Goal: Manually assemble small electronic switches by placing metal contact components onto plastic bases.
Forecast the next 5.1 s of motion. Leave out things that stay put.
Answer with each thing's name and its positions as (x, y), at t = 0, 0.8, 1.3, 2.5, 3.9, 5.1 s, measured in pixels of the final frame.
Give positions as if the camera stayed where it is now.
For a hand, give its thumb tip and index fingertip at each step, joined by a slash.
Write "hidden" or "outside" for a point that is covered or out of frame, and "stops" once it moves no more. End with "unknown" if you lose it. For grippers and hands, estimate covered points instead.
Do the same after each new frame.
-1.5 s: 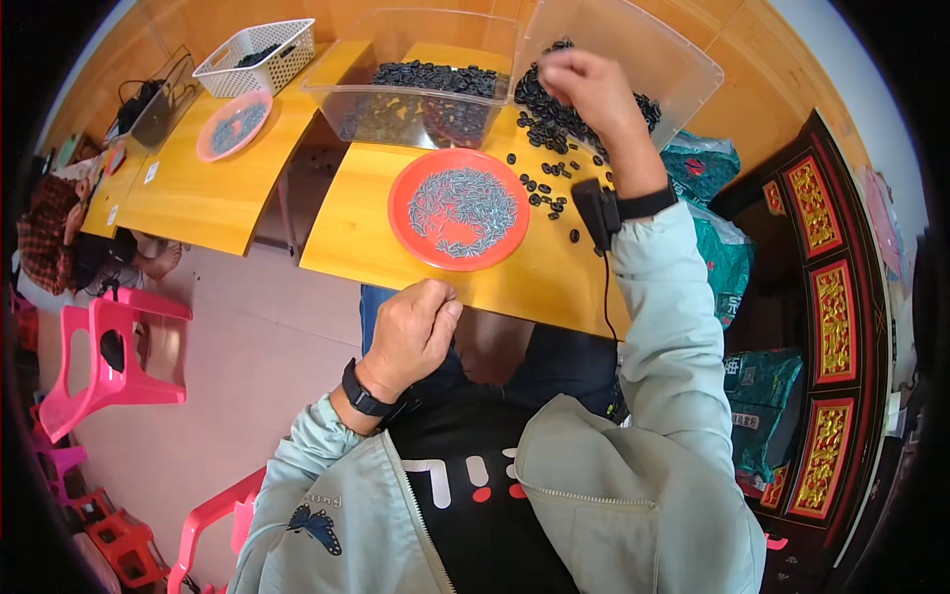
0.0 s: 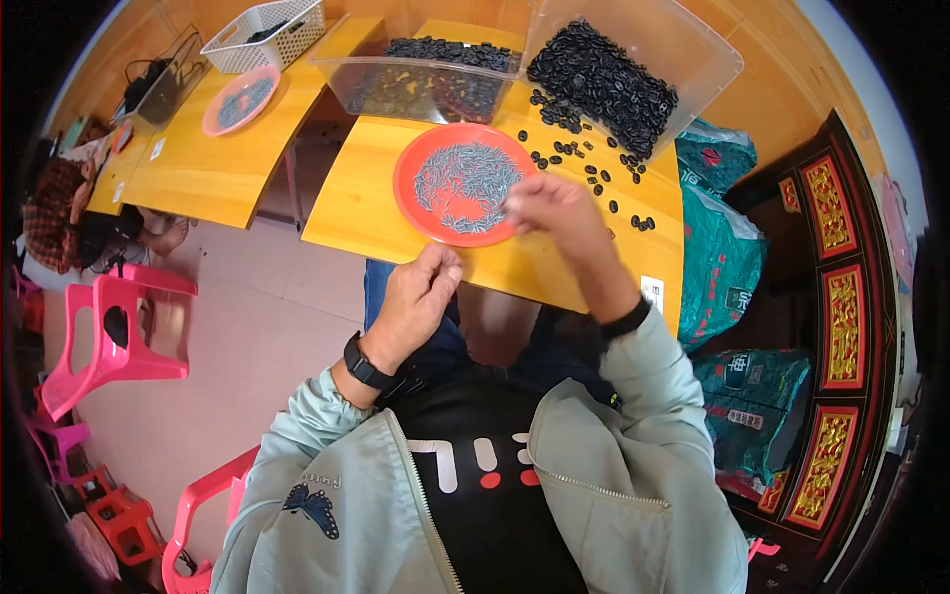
left hand: (457, 271)/(453, 270) (434, 255)/(441, 265) (440, 268)/(438, 270) stops
right hand: (515, 201)/(510, 195) (460, 252)/(452, 248) (455, 259)/(454, 261) (475, 210)/(467, 209) (480, 195)/(482, 194) (469, 241)/(463, 246)

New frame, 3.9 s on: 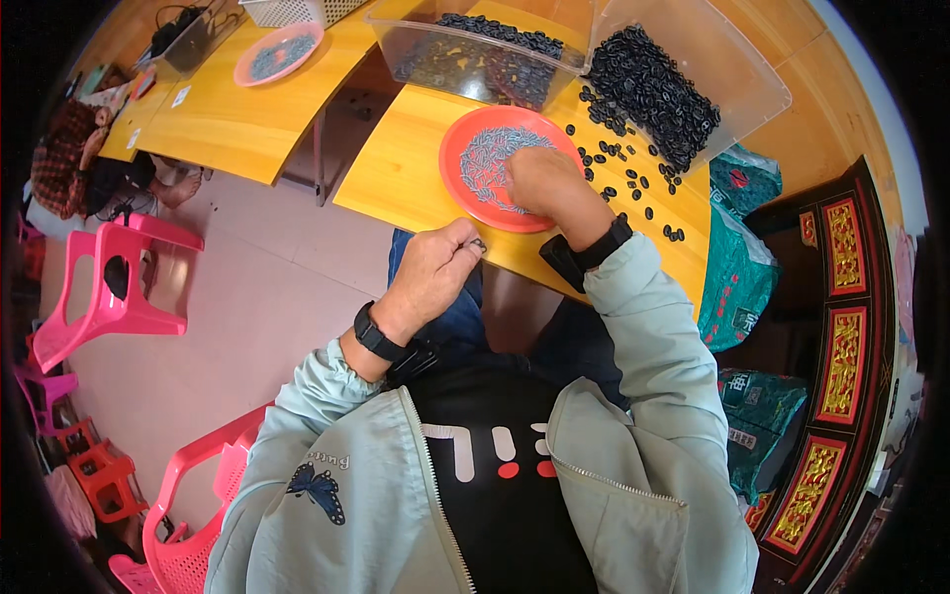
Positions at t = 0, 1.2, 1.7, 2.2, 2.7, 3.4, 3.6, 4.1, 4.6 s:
black oval switch housing: (623, 217) (623, 217) (623, 217) (623, 217) (623, 217) (613, 213) (610, 212) (603, 209) (573, 220)
right hand: (517, 182)/(519, 182) (511, 228)/(503, 231) (497, 237)/(492, 242) (495, 240)/(491, 244) (487, 245)/(488, 252) (613, 216)/(616, 209) (621, 214)/(625, 212) (605, 212)/(597, 200) (572, 231)/(559, 206)

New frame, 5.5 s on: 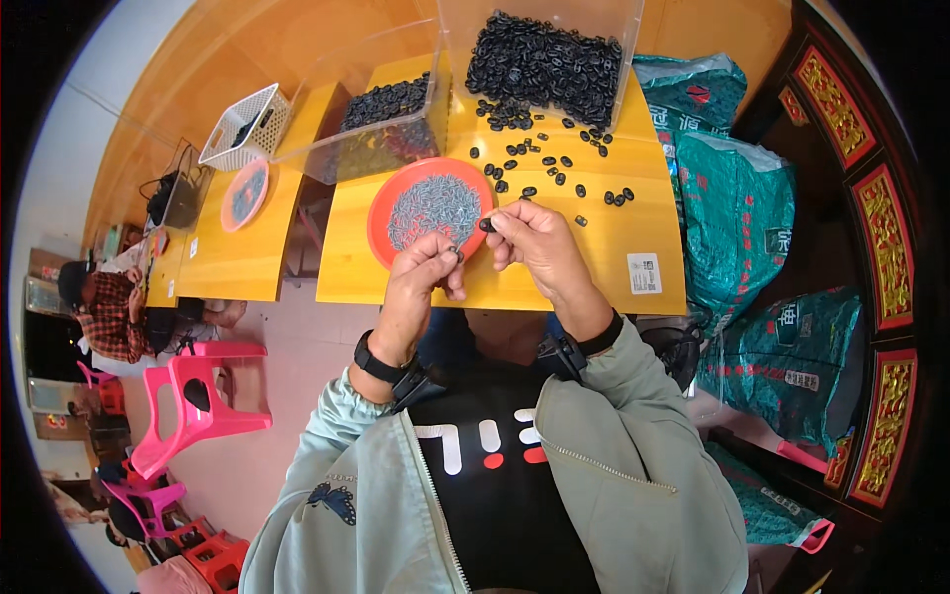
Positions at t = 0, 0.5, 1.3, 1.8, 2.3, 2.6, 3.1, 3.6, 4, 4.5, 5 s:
small black switch insert: (453, 251) (461, 248) (450, 248) (466, 260) (475, 266) (473, 266) (460, 258) stops
black oval switch housing: (487, 224) (478, 229) (460, 242) (464, 246) (468, 249) (462, 244) (465, 237) (455, 240) stops
left hand: (449, 252)/(454, 260) (456, 248)/(460, 255) (445, 249)/(453, 256) (460, 262)/(465, 270) (471, 271)/(475, 274) (468, 270)/(473, 273) (457, 262)/(459, 272) stops
right hand: (498, 217)/(488, 224) (494, 225)/(483, 222) (475, 251)/(464, 234) (479, 247)/(463, 233) (490, 248)/(467, 234) (486, 239)/(473, 231) (487, 237)/(485, 234) (478, 239)/(474, 237) (475, 242)/(473, 237) stops

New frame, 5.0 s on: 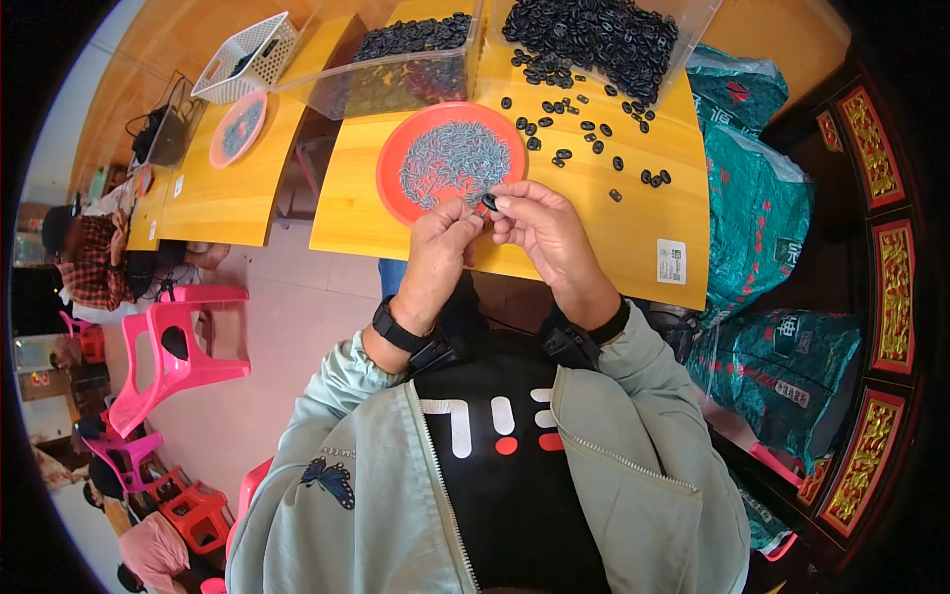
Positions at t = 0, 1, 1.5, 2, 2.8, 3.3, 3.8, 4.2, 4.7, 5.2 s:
black oval switch housing: (490, 202) (489, 202) (487, 202) (482, 207) (482, 207) (484, 204) (482, 205) (483, 204) (495, 207) (483, 224)

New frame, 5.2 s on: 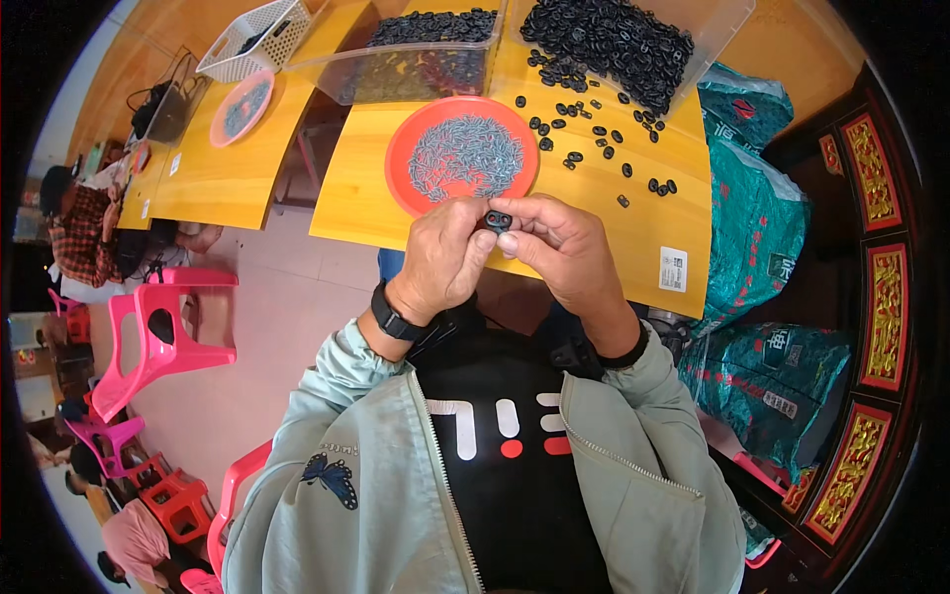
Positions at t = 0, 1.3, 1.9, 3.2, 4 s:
black oval switch housing: (497, 220) (485, 60) hidden hidden hidden
small black switch insert: hidden hidden hidden (559, 143) (480, 190)
left hand: (492, 232)/(487, 210) (457, 219)/(456, 212) (430, 206)/(433, 210) (442, 210)/(442, 213) (467, 190)/(470, 198)
right hand: (504, 241)/(494, 209) (485, 76)/(483, 46) (565, 118)/(563, 110) (563, 152)/(569, 147) (484, 203)/(486, 194)

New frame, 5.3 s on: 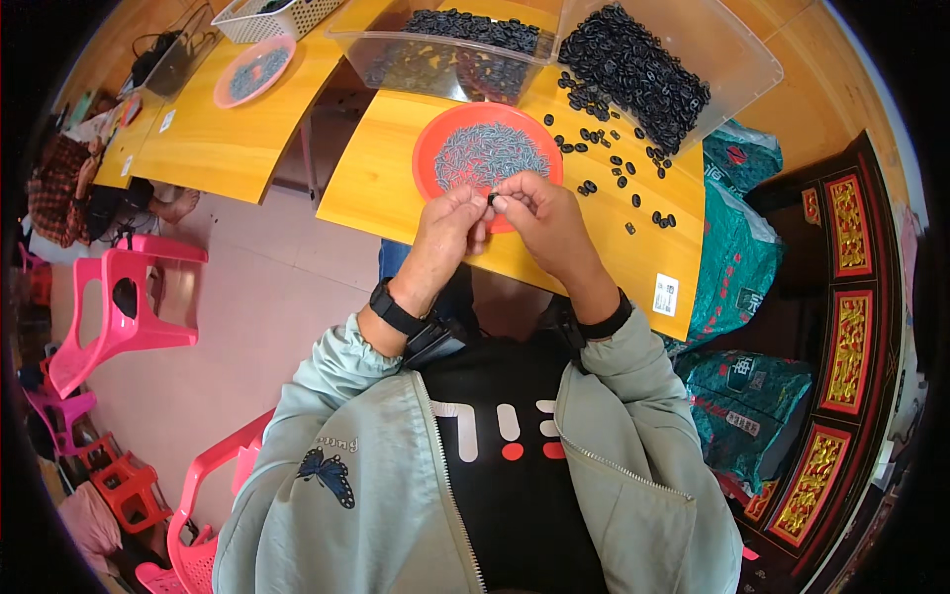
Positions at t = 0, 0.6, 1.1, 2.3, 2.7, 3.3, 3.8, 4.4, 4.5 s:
small black switch insert: (491, 199) (481, 203) (484, 206) (419, 187) (427, 189) stops
left hand: (483, 200)/(485, 215) (473, 199)/(474, 206) (480, 209)/(480, 216) (415, 189)/(422, 201) (424, 192)/(430, 204) stops
right hand: (504, 204)/(498, 199) (507, 207)/(497, 197) (494, 207)/(492, 209) (478, 185)/(477, 179) (479, 183)/(482, 184) (518, 170)/(515, 169) (510, 166)/(507, 166) (484, 188)/(484, 184) (484, 187)/(485, 184)

